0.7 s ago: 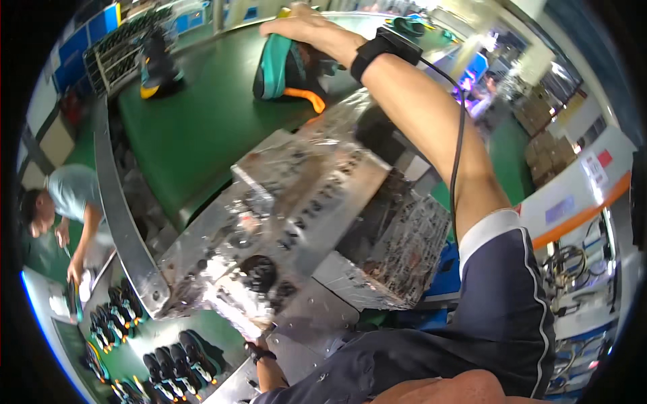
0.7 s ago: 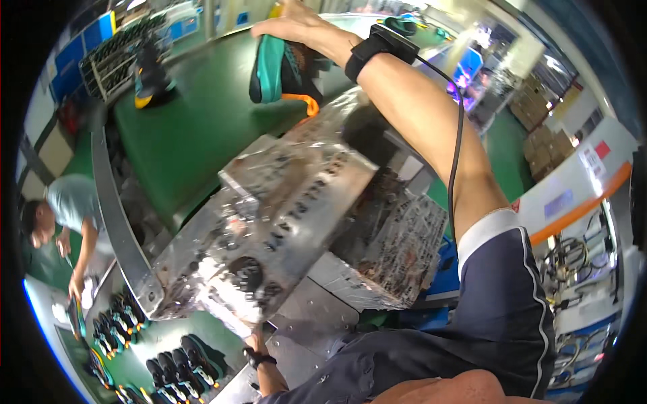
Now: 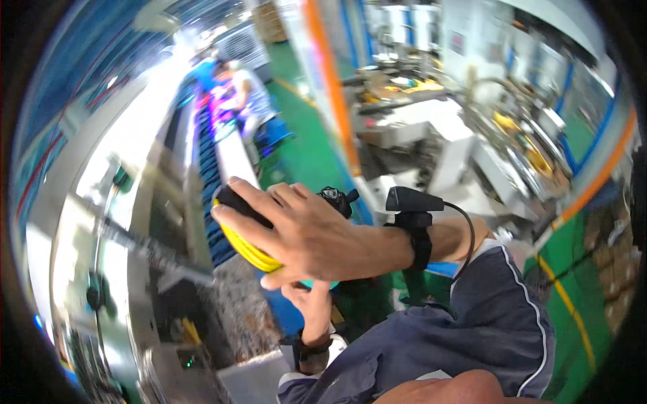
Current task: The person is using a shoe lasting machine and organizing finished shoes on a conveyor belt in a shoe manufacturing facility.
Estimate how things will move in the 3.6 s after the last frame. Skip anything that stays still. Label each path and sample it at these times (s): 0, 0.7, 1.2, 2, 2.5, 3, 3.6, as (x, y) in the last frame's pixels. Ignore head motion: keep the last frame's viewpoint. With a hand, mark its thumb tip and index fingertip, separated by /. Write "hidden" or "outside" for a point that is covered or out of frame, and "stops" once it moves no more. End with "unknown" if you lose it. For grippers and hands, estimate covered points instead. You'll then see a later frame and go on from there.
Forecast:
black and teal sneaker: (253, 227) (524, 180) (532, 151) (469, 148) stops
black and teal sneaker: hidden (490, 141) (473, 142) (396, 190) (407, 193) (414, 193) (432, 192)
left hand: (324, 268)/(295, 252) (488, 155)/(478, 161) (472, 147)/(468, 148) (381, 227)/(372, 226) (387, 230)/(382, 233) (392, 233)/(380, 235) (412, 241)/(406, 240)
right hand: (275, 278)/(227, 209) (532, 185)/(538, 177) (536, 149)/(541, 147) (469, 129)/(480, 124) (479, 59)/(483, 51) (491, 73)/(495, 64) (417, 239)/(416, 235)

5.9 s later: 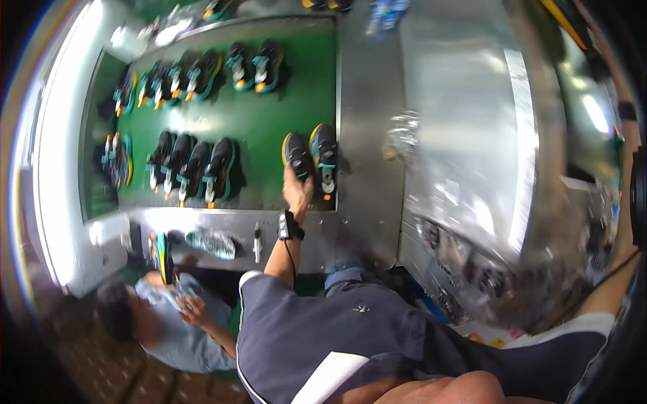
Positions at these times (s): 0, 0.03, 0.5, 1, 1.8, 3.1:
black and teal sneaker: (297, 157) (297, 159) outside hidden hidden hidden
black and teal sneaker: hidden hidden (557, 355) outside outside outside
black and teal sneaker: hidden hidden hidden outside outside (453, 396)
left hand: (309, 177)/(288, 163) (303, 183)/(283, 170) (434, 297)/(438, 287) outside (410, 401)/(420, 397) (458, 366)/(458, 361)

